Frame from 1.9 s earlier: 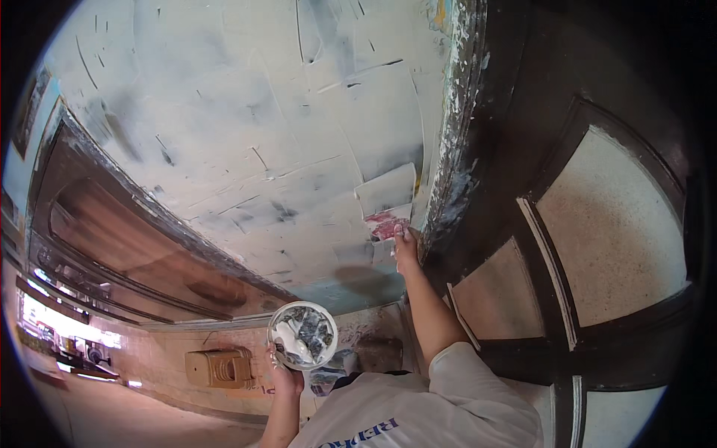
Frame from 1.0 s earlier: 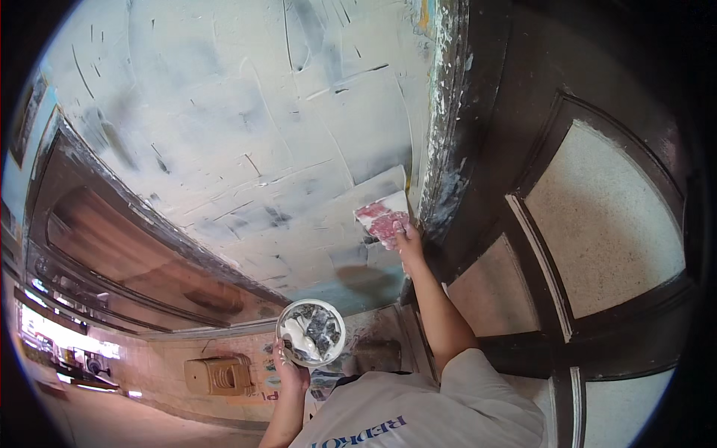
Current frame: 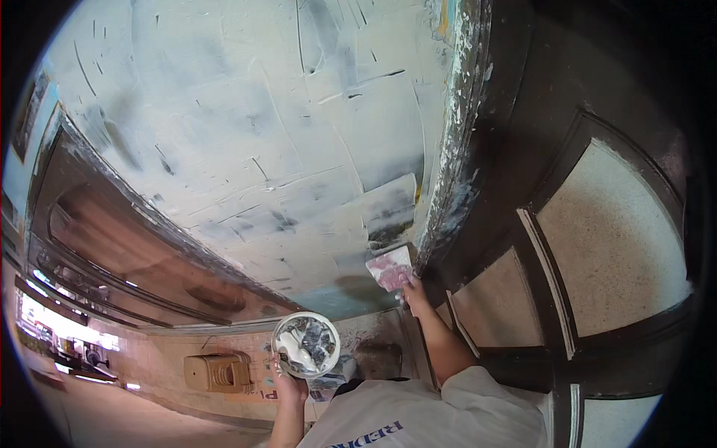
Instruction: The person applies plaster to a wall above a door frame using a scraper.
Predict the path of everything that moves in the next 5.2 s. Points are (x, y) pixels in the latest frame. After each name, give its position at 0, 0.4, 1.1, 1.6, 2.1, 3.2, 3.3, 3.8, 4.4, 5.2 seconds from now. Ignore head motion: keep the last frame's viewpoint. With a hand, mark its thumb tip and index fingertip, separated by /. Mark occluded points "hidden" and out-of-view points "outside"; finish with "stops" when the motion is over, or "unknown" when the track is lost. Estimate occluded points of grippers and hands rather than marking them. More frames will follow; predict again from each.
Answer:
red plaster scraper: (391, 269) (387, 251) (400, 248) (365, 299) (356, 299) (307, 298) (305, 303) (315, 281) (342, 279) (408, 263)
round metal plaster bowl: (306, 344) (323, 334) (327, 322) (321, 301) (303, 299) (290, 315) (294, 317) (287, 307) (305, 306) (309, 329)
left hand: (275, 354)/(286, 339) (290, 341)/(301, 328) (293, 330)/(305, 316) (293, 316)/(293, 297) (280, 320)/(275, 300) (269, 323)/(272, 302) (270, 318)/(277, 300) (257, 313)/(267, 300) (272, 310)/(284, 299) (276, 333)/(284, 322)
right hand: (400, 275)/(398, 275) (398, 260)/(398, 254) (420, 247)/(420, 236) (382, 287)/(381, 282) (372, 284)/(365, 277) (325, 294)/(321, 280) (322, 299)/(317, 285) (333, 289)/(333, 282) (369, 279)/(357, 277) (407, 279)/(412, 267)

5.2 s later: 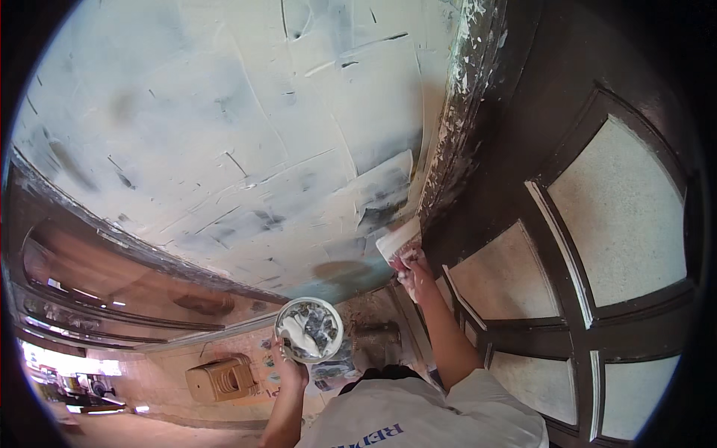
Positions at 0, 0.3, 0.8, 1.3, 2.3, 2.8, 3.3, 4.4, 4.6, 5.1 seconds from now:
red plaster scraper: (400, 243) (394, 219) (391, 232) (388, 234) (386, 201) (390, 253) (383, 203) (342, 290) (325, 299) (318, 302)
round metal plaster bowl: (309, 329) (301, 340) (298, 346) (303, 344) (307, 337) (305, 340) (324, 321) (297, 312) (306, 320) (305, 321)
left hand: (276, 340)/(282, 326) (270, 351)/(277, 337) (269, 358)/(275, 344) (274, 355)/(279, 340) (277, 349)/(281, 333) (274, 351)/(281, 336) (291, 332)/(297, 316) (270, 330)/(269, 309) (278, 335)/(277, 317) (277, 338)/(284, 322)
right hand: (402, 260)/(405, 247) (387, 228)/(389, 225) (389, 240)/(392, 236) (384, 242)/(388, 238) (385, 210)/(389, 206) (395, 260)/(399, 252) (408, 196)/(407, 194) (367, 284)/(360, 269) (346, 297)/(340, 282) (331, 298)/(329, 282)

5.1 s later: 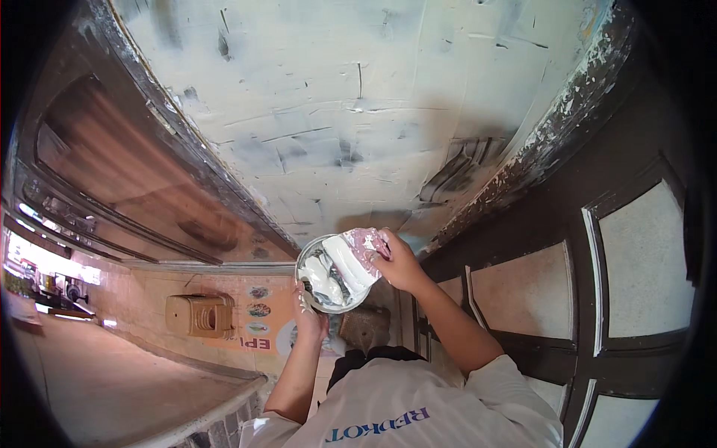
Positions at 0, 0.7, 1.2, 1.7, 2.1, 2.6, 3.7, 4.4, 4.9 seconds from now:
red plaster scraper: (357, 256) (358, 256) (363, 253) (347, 262) (342, 266) (348, 284) (407, 320) (369, 334) (419, 319)
round metal plaster bowl: (334, 273) (337, 272) (343, 265) (332, 268) (327, 271) hidden (388, 321) (357, 332) (407, 316)
left hand: (299, 282)/(311, 268) (303, 278)/(314, 266) (313, 266)/(322, 258) (310, 263)/(319, 257) (302, 268)/(312, 262) unknown
right hand: (372, 256)/(375, 240) (370, 253)/(370, 236) (375, 252)/(373, 235) (360, 263)/(358, 248) (351, 269)/(353, 254) (357, 288)/(363, 273) (414, 325)/(421, 310) (380, 337)/(379, 322) (423, 325)/(421, 311)

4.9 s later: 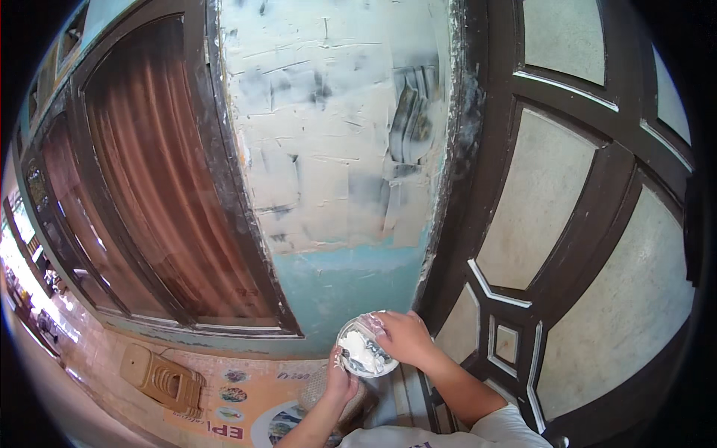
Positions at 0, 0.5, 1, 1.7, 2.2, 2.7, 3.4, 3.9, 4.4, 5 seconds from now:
red plaster scraper: (373, 327) (396, 319) (393, 316) (400, 311) (407, 312) (399, 314) (393, 315) (393, 318) (384, 320) (367, 303)
round metal plaster bowl: (369, 346) (388, 339) (383, 336) (380, 337) (386, 336) (382, 338) (374, 341) (374, 343) (369, 347) (350, 328)
left hand: (338, 346)/(350, 337) (359, 341)/(369, 332) (354, 338)/(363, 329) (352, 339)/(359, 329) (356, 337)/(366, 329) (351, 338)/(362, 330) (345, 342)/(356, 334) (344, 345)/(355, 336) (341, 352)/(346, 342) (323, 329)/(332, 322)
right hand: (381, 335)/(375, 316) (404, 327)/(399, 310) (406, 317)/(399, 301) (415, 311)/(410, 295) (421, 311)/(416, 296) (415, 312)/(409, 297) (407, 315)/(403, 299) (405, 316)/(399, 302) (396, 318)/(389, 305) (379, 300)/(375, 286)

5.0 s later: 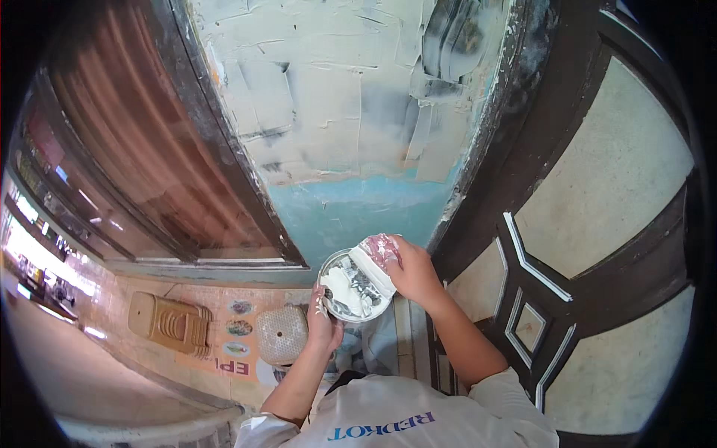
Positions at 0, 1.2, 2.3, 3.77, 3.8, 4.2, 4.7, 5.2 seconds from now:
red plaster scraper: (376, 260) (320, 248) (412, 188) outside outside (440, 142) (467, 16) (429, 154)
round metal plaster bowl: (354, 286) (317, 256) (372, 217) (335, 224) (334, 224) (326, 228) (329, 232) (322, 236)
left hand: (321, 287)/(333, 275) (287, 251)/(299, 243) (338, 220)/(350, 212) (301, 224)/(314, 218) (300, 225)/(312, 218) (295, 229)/(306, 222) (296, 233)/(308, 226) (290, 237)/(302, 230)
right hand: (391, 259)/(388, 238) (337, 243)/(341, 227) (423, 201)/(423, 183) outside (475, 9)/outside (436, 163)/(436, 153) (470, 43)/(470, 29) (424, 170)/(423, 161)

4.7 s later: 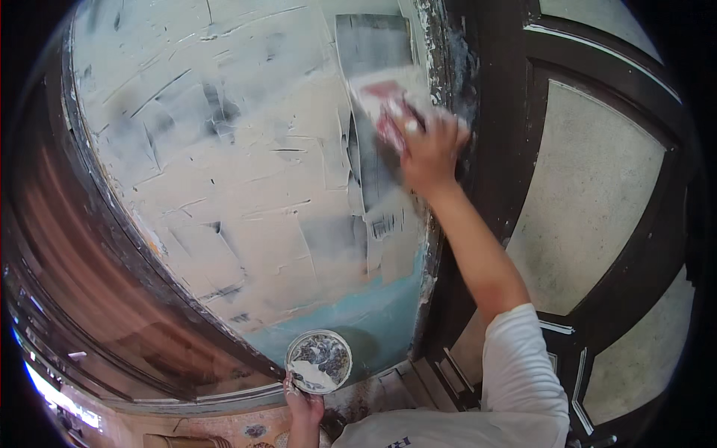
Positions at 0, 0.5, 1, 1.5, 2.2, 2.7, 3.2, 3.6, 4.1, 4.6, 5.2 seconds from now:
red plaster scraper: (389, 103) (387, 252) (379, 11) (403, 247) (350, 28) (387, 300) (407, 305) (402, 301) (391, 241) (393, 244) (388, 271)
round metal plaster bowl: (318, 362) (313, 367) (305, 363) (310, 363) (315, 369) (321, 369) (326, 368) (326, 371) (315, 373) (314, 374) (308, 379)
right hand: (399, 135)/(396, 119) (389, 270)/(385, 262) (403, 48)/(385, 30) (404, 266)/(402, 257) (367, 63)/(350, 41) (392, 320)/(389, 310) (424, 305)/(420, 293) (416, 304)/(412, 293) (392, 252)/(387, 259) (396, 252)/(393, 260) (390, 276)/(385, 284)

